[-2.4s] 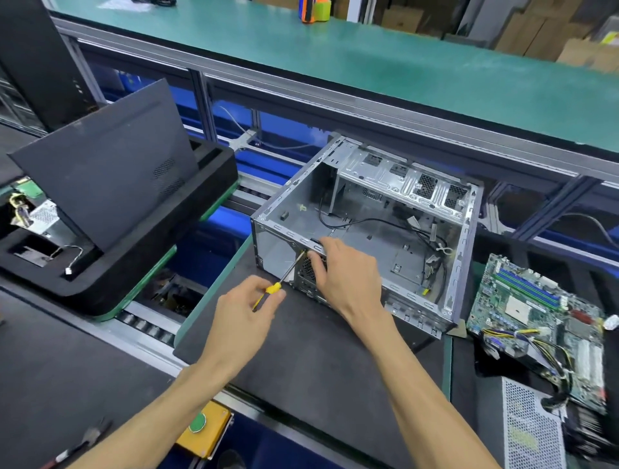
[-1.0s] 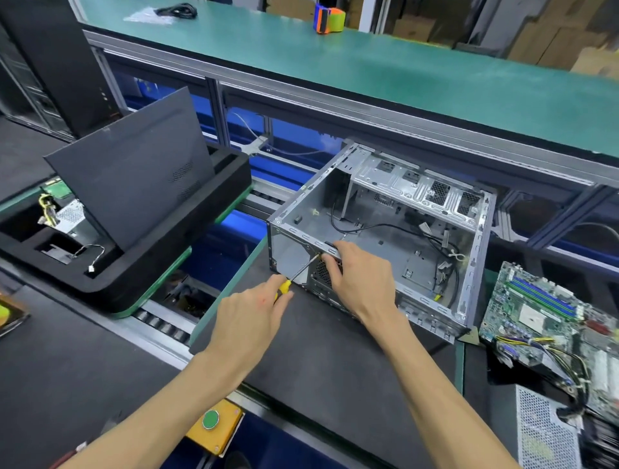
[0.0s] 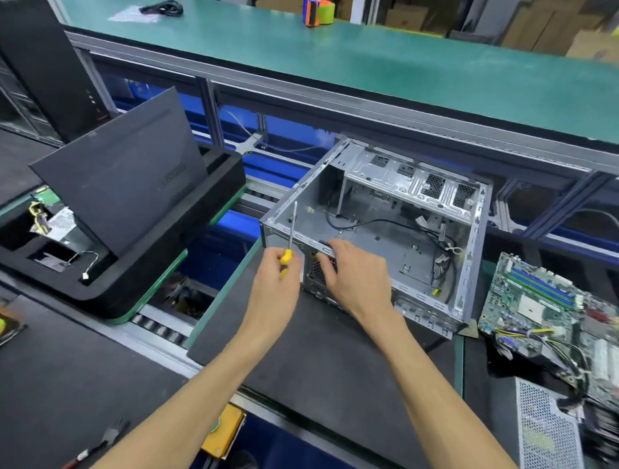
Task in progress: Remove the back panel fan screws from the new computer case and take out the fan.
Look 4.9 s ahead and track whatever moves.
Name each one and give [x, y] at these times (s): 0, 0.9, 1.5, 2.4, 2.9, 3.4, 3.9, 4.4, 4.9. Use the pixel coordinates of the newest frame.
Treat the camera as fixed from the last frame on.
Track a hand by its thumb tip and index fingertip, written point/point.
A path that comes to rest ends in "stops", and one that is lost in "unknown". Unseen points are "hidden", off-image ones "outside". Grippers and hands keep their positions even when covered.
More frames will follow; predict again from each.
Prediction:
yellow and black screwdriver: [287, 253] [292, 269] [285, 300] [284, 295] [285, 291] [284, 291] [284, 291] [286, 293] [285, 299]
left hand: [299, 254]/[301, 265] [304, 276]/[300, 278] [292, 301]/[296, 298] [293, 298]/[291, 288] [288, 295]/[284, 298] [297, 295]/[276, 292] [278, 290]/[288, 295] [280, 285]/[288, 305] [281, 288]/[299, 313]

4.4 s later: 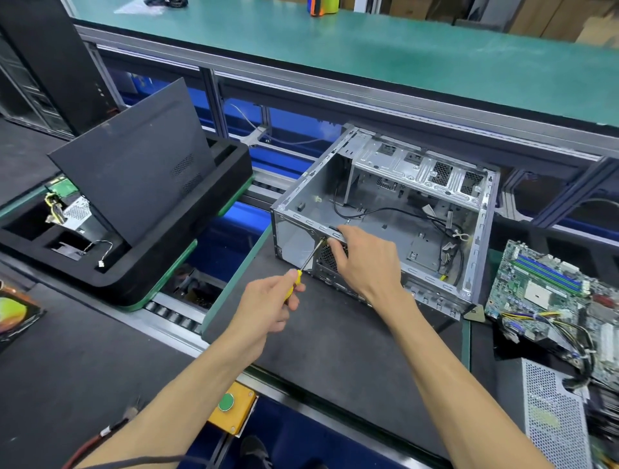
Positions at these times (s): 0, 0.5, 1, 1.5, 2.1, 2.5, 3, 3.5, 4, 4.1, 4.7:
yellow and black screwdriver: [298, 277] [297, 282] [298, 280] [271, 320] [279, 298] [289, 292] [290, 294] [287, 291] [286, 293] [286, 293] [294, 295]
left hand: [292, 269]/[300, 288] [293, 272]/[310, 296] [299, 271]/[313, 288] [278, 318]/[266, 330] [283, 302]/[281, 301] [291, 294]/[292, 296] [294, 298]/[293, 299] [292, 296]/[291, 296] [291, 296]/[290, 296] [291, 296]/[290, 296] [296, 296]/[306, 303]
right hand: [333, 237]/[339, 229] [332, 237]/[341, 227] [335, 254]/[317, 253] [310, 303]/[310, 305] [317, 253]/[325, 245] [308, 224]/[340, 244] stops

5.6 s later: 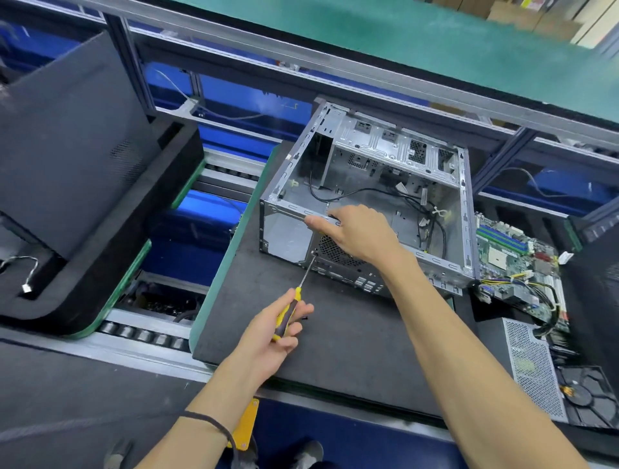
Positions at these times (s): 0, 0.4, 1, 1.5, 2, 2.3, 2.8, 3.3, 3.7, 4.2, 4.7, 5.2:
left hand: [299, 293]/[305, 303] [303, 287]/[301, 302] [297, 302]/[285, 304] [290, 303]/[286, 309] [280, 308]/[293, 312] [295, 309]/[291, 319] [282, 307]/[291, 328] [290, 311]/[308, 320] [289, 314]/[301, 325] [306, 304]/[302, 322] [285, 301]/[300, 316] [300, 298]/[316, 315]
right hand: [308, 216]/[341, 232] [355, 242]/[340, 264] [307, 262]/[299, 262] [309, 259]/[301, 260] [290, 297]/[277, 296] [285, 293]/[287, 306] [285, 293]/[289, 306] [296, 301]/[283, 300] [287, 290]/[294, 305] [296, 290]/[301, 318] [306, 208]/[344, 227] [306, 209]/[346, 224]

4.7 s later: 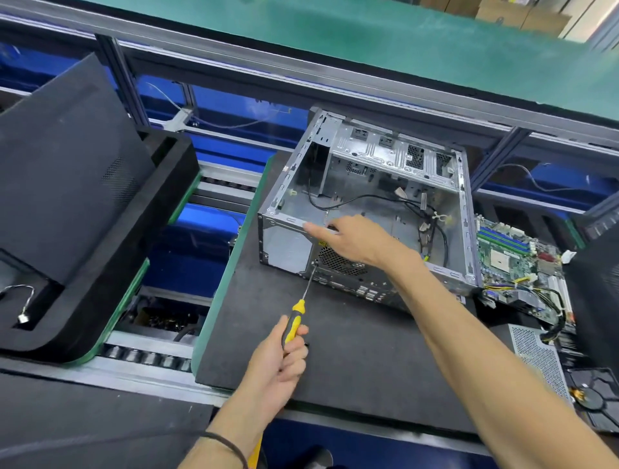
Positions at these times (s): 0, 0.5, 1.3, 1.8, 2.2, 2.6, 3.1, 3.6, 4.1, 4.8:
yellow and black screwdriver: [298, 308] [306, 314] [299, 307] [295, 311] [277, 322] [268, 327] [308, 316] [361, 309] stops
small black fan screw: [315, 264] [315, 264] [315, 264] [315, 264] [316, 266] [317, 289] [319, 321] hidden hidden hidden
left hand: [287, 318]/[303, 333] [303, 315]/[319, 331] [305, 307]/[306, 323] [294, 307]/[306, 314] [279, 316]/[290, 330] [269, 320]/[282, 338] [304, 310]/[316, 334] [357, 315]/[360, 325] [361, 314]/[366, 325] [358, 316]/[361, 326]
right hand: [305, 224]/[344, 240] [305, 225]/[346, 238] [310, 215]/[324, 229] [318, 276]/[302, 276] [311, 270]/[305, 271] [309, 289]/[307, 291] [348, 306]/[332, 307] [373, 276]/[358, 279] stops

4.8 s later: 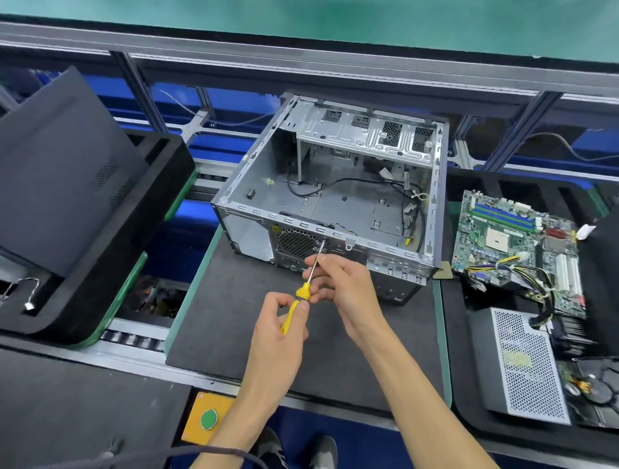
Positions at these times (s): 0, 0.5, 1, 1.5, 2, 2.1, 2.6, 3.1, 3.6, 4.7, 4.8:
left hand: [299, 300]/[301, 309] [301, 300]/[301, 311] [298, 300]/[300, 311] [309, 301]/[302, 311] [300, 296]/[316, 307] [302, 296]/[316, 304] [299, 283]/[314, 308] [311, 293]/[297, 311] [313, 288]/[303, 297] [312, 291]/[297, 301] [309, 296]/[290, 311]
right hand: [319, 259]/[303, 266] [320, 260]/[304, 267] [319, 260]/[303, 266] [321, 259]/[305, 265] [330, 224]/[317, 218] [328, 232]/[315, 221] [332, 243]/[314, 221] [330, 242]/[316, 220] [329, 241]/[316, 222] [331, 244]/[323, 226] [329, 244]/[322, 227]

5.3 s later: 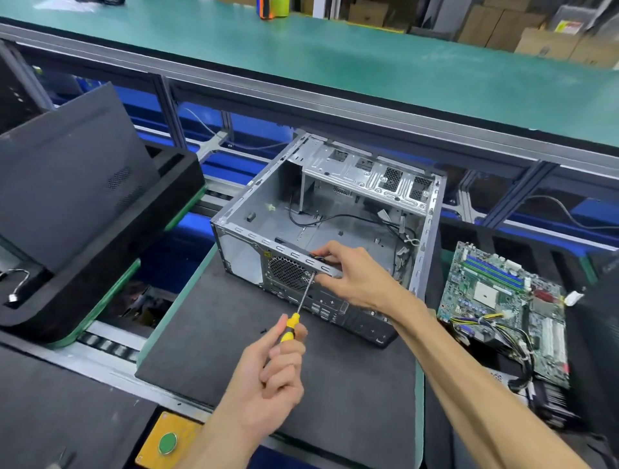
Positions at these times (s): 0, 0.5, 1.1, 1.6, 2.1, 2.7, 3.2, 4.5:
yellow and black screwdriver: [292, 322] [284, 319] [295, 324] [282, 318] [289, 319] [282, 319] [282, 313] [290, 323]
left hand: [290, 317]/[298, 331] [291, 323]/[275, 328] [284, 323]/[301, 329] [289, 325]/[266, 326] [292, 320]/[276, 345] [296, 333]/[273, 339] [287, 315]/[266, 342] [286, 321]/[295, 335]

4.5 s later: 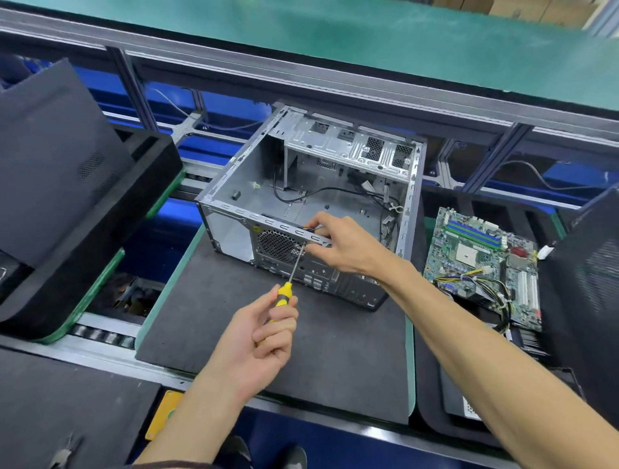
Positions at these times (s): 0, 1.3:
left hand: [281, 290]/[291, 301] [285, 285]/[305, 301]
right hand: [306, 245]/[308, 230] [318, 239]/[320, 223]

